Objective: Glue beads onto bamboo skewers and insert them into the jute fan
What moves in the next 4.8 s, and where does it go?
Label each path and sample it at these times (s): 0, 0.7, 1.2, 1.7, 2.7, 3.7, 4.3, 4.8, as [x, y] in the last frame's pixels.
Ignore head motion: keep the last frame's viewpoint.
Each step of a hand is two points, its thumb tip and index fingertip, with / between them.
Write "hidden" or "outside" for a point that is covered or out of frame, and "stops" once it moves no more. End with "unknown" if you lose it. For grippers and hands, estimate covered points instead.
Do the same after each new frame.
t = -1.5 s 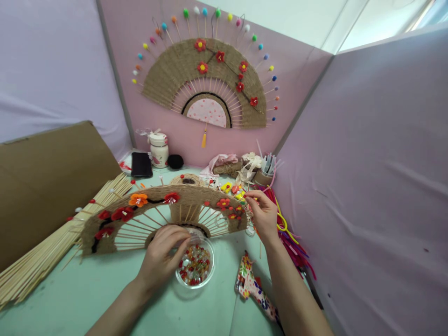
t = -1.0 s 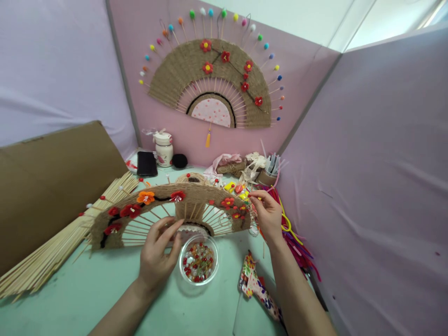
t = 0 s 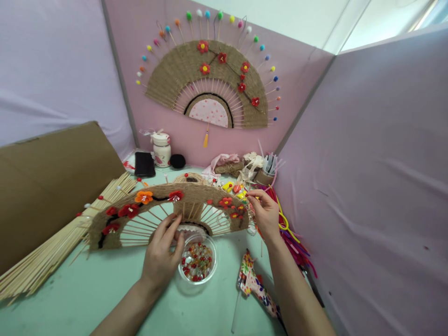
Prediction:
left hand: [180, 234]/[182, 215] [180, 233]/[182, 215] [180, 234]/[182, 216] [180, 234]/[182, 217] [180, 233]/[183, 217] [174, 235]/[178, 221] [174, 249]/[173, 233] [178, 251]/[179, 237]
right hand: [248, 196]/[247, 195] [248, 196]/[247, 196] [248, 196]/[247, 196] [248, 196]/[247, 196] [249, 196]/[247, 196] [267, 210]/[265, 204] [269, 300]/[268, 270] [257, 297]/[257, 269]

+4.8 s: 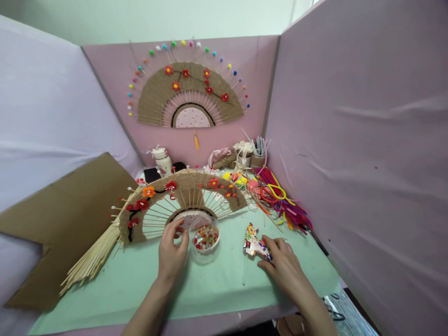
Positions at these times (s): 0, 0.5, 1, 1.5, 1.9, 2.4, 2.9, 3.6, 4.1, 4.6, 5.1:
floral hot glue gun: [257, 246] [271, 237] [275, 239] [275, 238] [276, 239] [275, 240] [274, 241] [273, 241] [275, 241] [272, 241] [256, 242]
left hand: [185, 229]/[185, 220] [194, 222]/[193, 213] [200, 226]/[202, 227] [204, 236]/[203, 242] [203, 235]/[203, 238] unknown
right hand: [264, 259]/[261, 237] [274, 243]/[267, 235] [269, 246]/[270, 252] [269, 249]/[269, 252] [269, 250]/[269, 249] [267, 250]/[268, 249] [266, 249]/[266, 246] [265, 249]/[267, 249] [266, 251]/[267, 249] [265, 249]/[263, 244] [253, 255]/[246, 251]

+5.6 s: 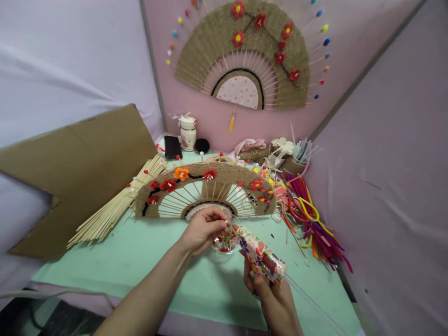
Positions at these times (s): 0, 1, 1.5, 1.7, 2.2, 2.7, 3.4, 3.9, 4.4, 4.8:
right hand: [254, 274]/[245, 266] [256, 270]/[238, 264] [256, 268]/[238, 265] [255, 269]/[237, 270] [253, 268]/[236, 269] [253, 268]/[237, 270] [253, 270]/[238, 277] stops

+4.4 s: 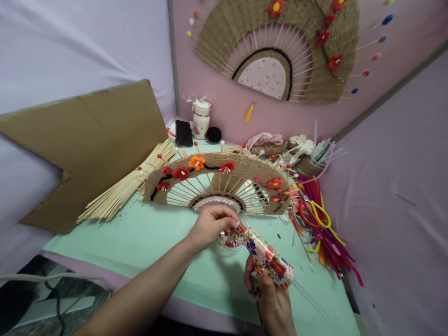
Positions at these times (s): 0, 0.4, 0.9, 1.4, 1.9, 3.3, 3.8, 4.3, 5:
floral hot glue gun: [266, 257] [266, 257] [289, 280] [283, 257] stops
small white bead: [238, 224] [238, 224] [235, 217] [135, 195] [128, 176] [138, 177] stops
left hand: [239, 222]/[237, 224] [240, 222]/[237, 223] [238, 216]/[232, 217] [134, 190]/[133, 190] [128, 175]/[128, 177] [137, 177]/[137, 178] stops
right hand: [263, 272]/[247, 277] [263, 272]/[245, 274] [280, 296]/[260, 282] [283, 268]/[284, 258] [249, 265]/[259, 236] [178, 230]/[178, 218] [180, 230]/[180, 219] [181, 229]/[180, 218] [177, 230]/[176, 222]

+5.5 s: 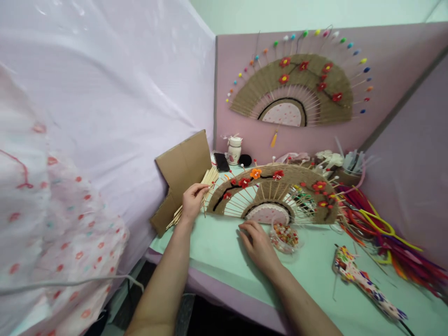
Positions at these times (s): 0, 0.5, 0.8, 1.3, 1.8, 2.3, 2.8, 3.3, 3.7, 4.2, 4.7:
right hand: [242, 231]/[237, 229] [251, 217]/[246, 211] [258, 196]/[257, 189] [251, 197]/[253, 190] stops

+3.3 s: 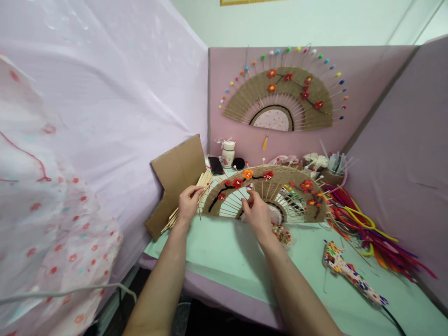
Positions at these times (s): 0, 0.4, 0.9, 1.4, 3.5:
floral hot glue gun: [344, 267] [344, 267] [344, 267] [344, 267] [410, 267]
left hand: [203, 189]/[205, 189] [204, 189]/[205, 190] [202, 189]/[203, 189] [203, 189]/[204, 190] [251, 212]/[250, 209]
right hand: [244, 198]/[245, 192] [244, 198]/[245, 191] [245, 199]/[245, 192] [245, 199]/[245, 191] [402, 273]/[377, 262]

